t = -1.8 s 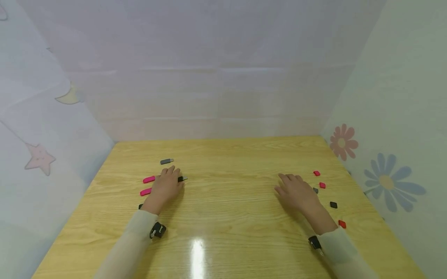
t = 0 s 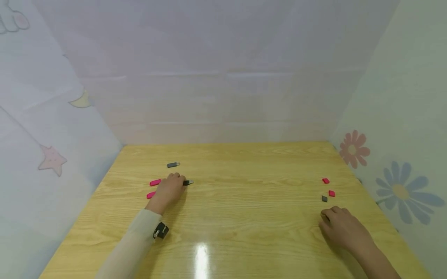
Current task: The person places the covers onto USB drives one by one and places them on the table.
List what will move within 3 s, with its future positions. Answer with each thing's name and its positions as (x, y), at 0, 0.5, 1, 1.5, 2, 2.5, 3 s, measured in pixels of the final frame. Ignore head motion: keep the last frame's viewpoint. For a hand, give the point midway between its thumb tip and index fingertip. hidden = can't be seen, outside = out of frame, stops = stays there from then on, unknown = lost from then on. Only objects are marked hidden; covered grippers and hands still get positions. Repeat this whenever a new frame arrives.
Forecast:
black USB drive: (186, 183) (186, 183) (187, 183) (187, 183) (190, 182) (195, 182) (203, 183)
black USB cap: hidden hidden (326, 216) (326, 213) (316, 207) (306, 201) (292, 197)
left hand: (189, 185) (190, 186) (190, 186) (190, 186) (193, 185) (200, 185) (207, 187)
right hand: (326, 221) (330, 222) (331, 218) (332, 217) (321, 209) (309, 204) (295, 200)

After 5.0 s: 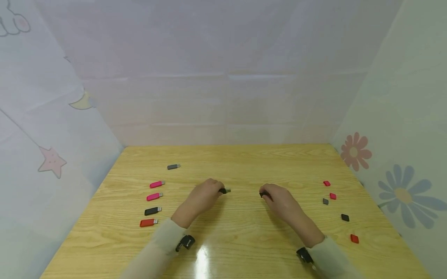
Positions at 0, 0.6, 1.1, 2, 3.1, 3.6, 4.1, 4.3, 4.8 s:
black USB drive: (223, 191) (229, 192) (233, 193) (235, 194) (237, 194) stops
black USB cap: (263, 194) (256, 193) (251, 192) (246, 193) (246, 193) (245, 193) (247, 195) stops
left hand: (227, 194) (234, 195) (237, 196) (239, 197) (243, 197) (244, 196) (245, 197) stops
right hand: (266, 197) (258, 195) (254, 195) (249, 196) (249, 196) (248, 195) (247, 197) (248, 199) (249, 201)

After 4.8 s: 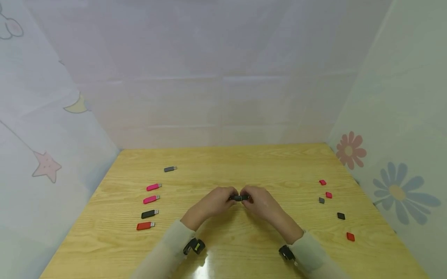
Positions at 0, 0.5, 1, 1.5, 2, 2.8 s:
black USB drive: (235, 198) (237, 204) (238, 208) stops
black USB cap: (244, 198) (246, 204) (245, 209) stops
left hand: (242, 201) (241, 208) (241, 212) (240, 213) (240, 214) (241, 208)
right hand: (246, 201) (247, 207) (248, 211) (249, 212) (249, 213) (250, 208)

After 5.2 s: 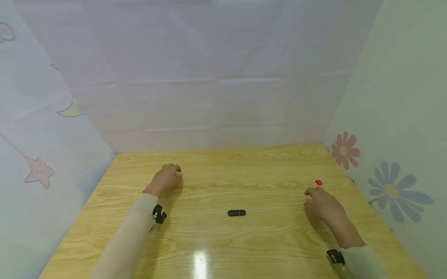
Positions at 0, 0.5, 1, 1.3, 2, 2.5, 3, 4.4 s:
left hand: (185, 174) (178, 171) (175, 170) (174, 172) (173, 174) (174, 175) (175, 175) (181, 172)
right hand: (311, 201) (315, 201) (316, 200) (317, 200) (320, 198) (323, 198) (323, 198) (306, 188)

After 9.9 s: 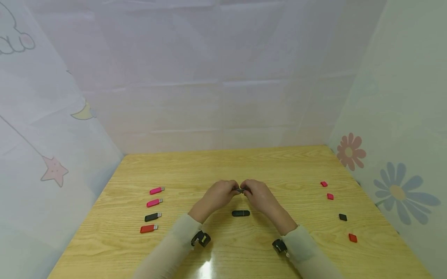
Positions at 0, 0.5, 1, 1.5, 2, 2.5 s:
gray USB drive: (237, 190) (238, 187) (239, 188) (239, 193) (239, 199) (238, 201)
gray USB cap: (243, 190) (243, 187) (244, 188) (245, 192) (245, 198) (244, 201)
left hand: (244, 193) (245, 191) (245, 192) (244, 193) (243, 200) (242, 203)
right hand: (246, 192) (246, 190) (245, 191) (246, 196) (248, 201) (248, 203)

